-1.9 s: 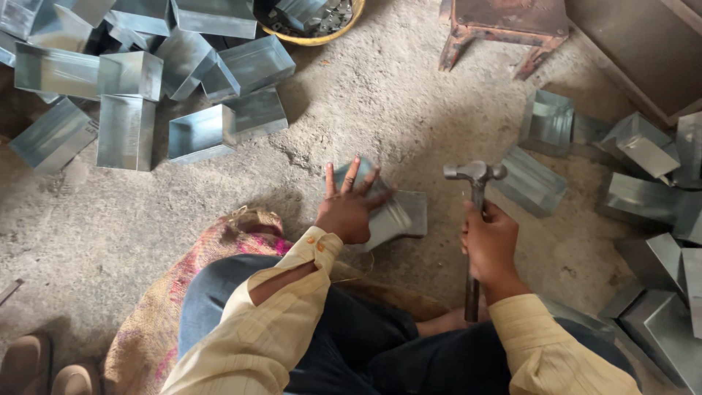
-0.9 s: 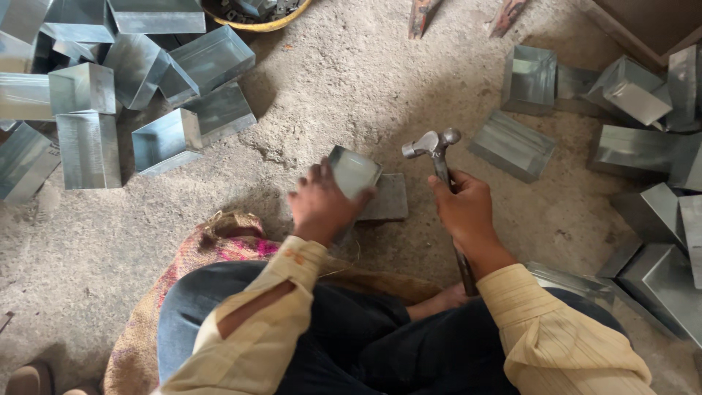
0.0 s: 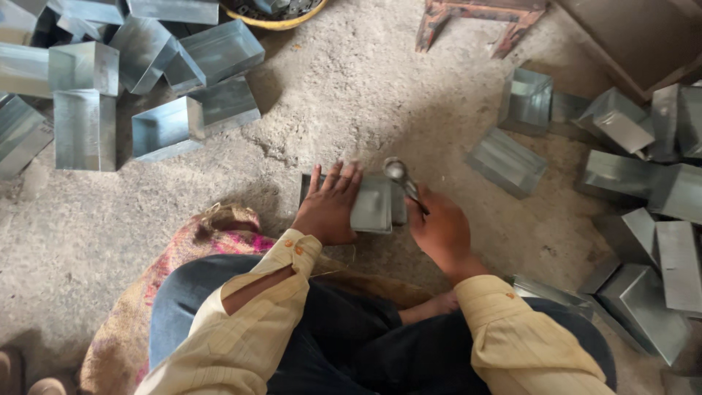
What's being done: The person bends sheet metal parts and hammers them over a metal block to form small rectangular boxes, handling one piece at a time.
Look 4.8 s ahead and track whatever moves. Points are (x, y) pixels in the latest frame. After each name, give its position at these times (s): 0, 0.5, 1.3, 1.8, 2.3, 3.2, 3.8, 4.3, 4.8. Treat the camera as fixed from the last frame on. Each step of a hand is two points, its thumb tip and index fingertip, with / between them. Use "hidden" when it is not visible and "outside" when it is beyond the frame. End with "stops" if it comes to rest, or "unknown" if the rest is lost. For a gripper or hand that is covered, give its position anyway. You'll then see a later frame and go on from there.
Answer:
ball-peen hammer: (410, 191) (414, 190) (454, 167) (509, 147) (464, 159) (481, 188) (503, 178) (438, 183) (412, 197)
rectangular sheet metal box: (360, 203) (365, 199) (363, 194) (387, 190) (389, 196) (356, 193) (339, 208) (334, 213) (338, 214)
left hand: (358, 240)/(361, 168) (362, 233)/(358, 164) (374, 233)/(361, 165) (378, 239)/(363, 165) (379, 243)/(367, 171) (358, 231)/(350, 163) (352, 195)/(324, 160) (346, 193)/(319, 174) (347, 198)/(321, 183)
right hand: (412, 198)/(419, 181) (413, 201)/(420, 182) (443, 174)/(455, 159) (500, 157)/(511, 139) (453, 175)/(464, 146) (469, 193)/(484, 179) (498, 184)/(509, 171) (443, 198)/(453, 175) (418, 211)/(424, 188)

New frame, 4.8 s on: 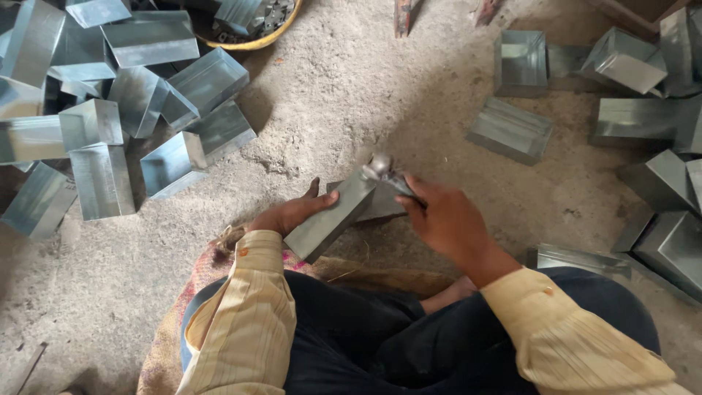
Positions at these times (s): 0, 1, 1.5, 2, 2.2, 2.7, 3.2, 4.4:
ball-peen hammer: (400, 187) (424, 220) (421, 226) (430, 227) (431, 227) (426, 242) stops
rectangular sheet metal box: (331, 215) (324, 191) (331, 186) (330, 179) (330, 179) (348, 205) outside hidden
rectangular sheet metal box: (582, 261) (582, 261) (582, 261) (582, 261) (582, 261) hidden hidden (540, 236)
left hand: (334, 199)/(311, 186) (291, 149)/(245, 135) (347, 182)/(297, 141) (344, 197)/(335, 147) (349, 205)/(332, 147) (343, 237)/(323, 166) (32, 92)/outside (284, 219)/(272, 193)
right hand: (400, 201)/(404, 177) (443, 218)/(434, 202) (428, 240)/(429, 211) (422, 227)/(432, 200) (420, 224)/(430, 199) (414, 213)/(422, 184) (416, 199)/(426, 173) (534, 269)/(536, 250)

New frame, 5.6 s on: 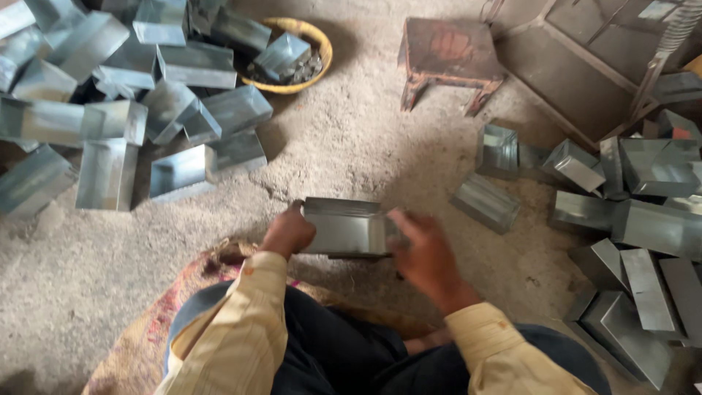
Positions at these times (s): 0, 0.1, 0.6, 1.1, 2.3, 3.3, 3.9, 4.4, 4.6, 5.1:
ball-peen hammer: (455, 282) (455, 282) (429, 272) (433, 268) (435, 267) (409, 239) (399, 240) (397, 242) (404, 236) (398, 237)
rectangular sheet metal box: (343, 228) (338, 227) (345, 225) (355, 242) (355, 235) (407, 201) (403, 204) (402, 204) (404, 204) (398, 206)
left hand: (306, 224)/(302, 208) (301, 225)/(298, 208) (308, 221)/(310, 200) (334, 208)/(312, 187) (322, 217)/(319, 203) (425, 197)/(416, 163) (422, 178)/(410, 171) (413, 172)/(401, 165) (414, 168)/(400, 160) (410, 166)/(391, 160)
right hand: (392, 243)/(393, 216) (420, 242)/(432, 218) (431, 282)/(435, 282) (425, 275)/(432, 267) (433, 277)/(439, 277) (405, 255)/(407, 246) (394, 253)/(392, 235) stops

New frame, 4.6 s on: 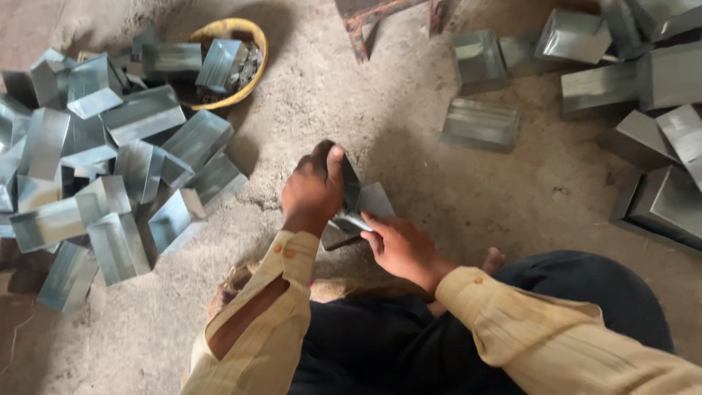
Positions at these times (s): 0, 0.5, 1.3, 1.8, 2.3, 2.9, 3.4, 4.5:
ball-peen hammer: (360, 224) (355, 226) (353, 229) (352, 230) (356, 222) (359, 219) (363, 223) (431, 153)
rectangular sheet metal box: (343, 192) (339, 196) (337, 199) (334, 197) (332, 192) (332, 190) (332, 186) (300, 222)
left hand: (339, 150)/(331, 144) (335, 149)/(323, 146) (335, 150)/(325, 147) (333, 151)/(320, 146) (336, 152)/(319, 151) (333, 148)/(322, 149) (332, 143)/(325, 143) (262, 224)/(252, 203)
right hand: (367, 237)/(361, 220) (367, 238)/(359, 220) (365, 238)/(359, 219) (359, 235)/(354, 218) (363, 241)/(359, 222) (368, 234)/(365, 216) (370, 230)/(368, 209) (414, 170)/(417, 169)

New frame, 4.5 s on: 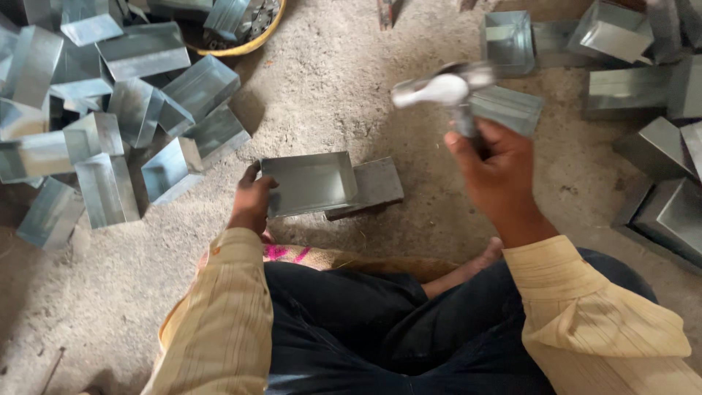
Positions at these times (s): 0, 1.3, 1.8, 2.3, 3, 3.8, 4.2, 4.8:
ball-peen hammer: (466, 124) (464, 138) (446, 142) (430, 163) (399, 175) (444, 142) (537, 109) (460, 95)
rectangular sheet metal box: (308, 183) (337, 213) (343, 205) (323, 185) (325, 183) (339, 173) (340, 177) (335, 175)
left hand: (270, 181)/(260, 158) (305, 185)/(289, 163) (309, 184)/(298, 178) (282, 184)/(278, 188) (283, 181)/(281, 190) (300, 180)/(292, 165) (308, 182)/(302, 169) (315, 180)/(307, 174)
right hand: (445, 141)/(448, 140) (452, 149)/(458, 148) (435, 154)/(444, 149) (420, 174)/(426, 158) (394, 182)/(400, 166) (439, 163)/(446, 140) (484, 131)/(497, 100) (446, 128)/(471, 73)

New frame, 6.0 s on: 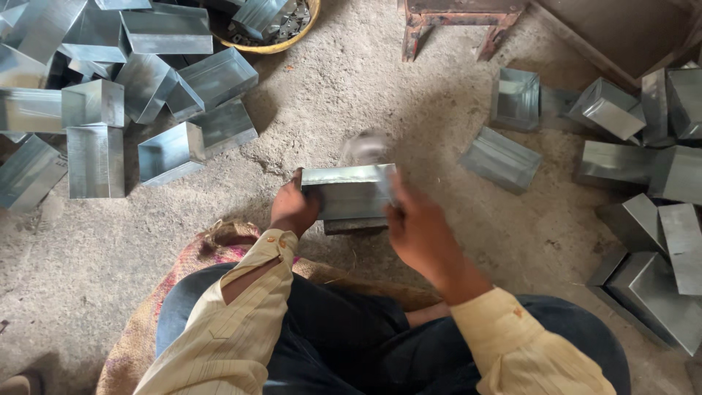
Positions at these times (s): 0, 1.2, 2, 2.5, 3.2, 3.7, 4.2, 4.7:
ball-peen hammer: (382, 184) (389, 162) (434, 172) (448, 167) (385, 185) (460, 181) (421, 187) (434, 169)
rectangular sheet metal box: (347, 192) (374, 189) (369, 191) (356, 194) (359, 201) (334, 199) (347, 199) (350, 194)
left hand: (316, 191)/(298, 169) (335, 193)/(328, 178) (330, 188)/(321, 171) (320, 188)/(307, 171) (330, 196)/(319, 186) (331, 180)/(332, 175) (349, 175)/(351, 170) (348, 171)/(348, 170)
right hand: (385, 202)/(391, 163) (384, 195)/(406, 154) (422, 198)/(440, 167) (434, 192)/(452, 161) (382, 209)/(396, 177) (439, 189)/(449, 168) (404, 202)/(410, 178) (412, 185)/(420, 152)

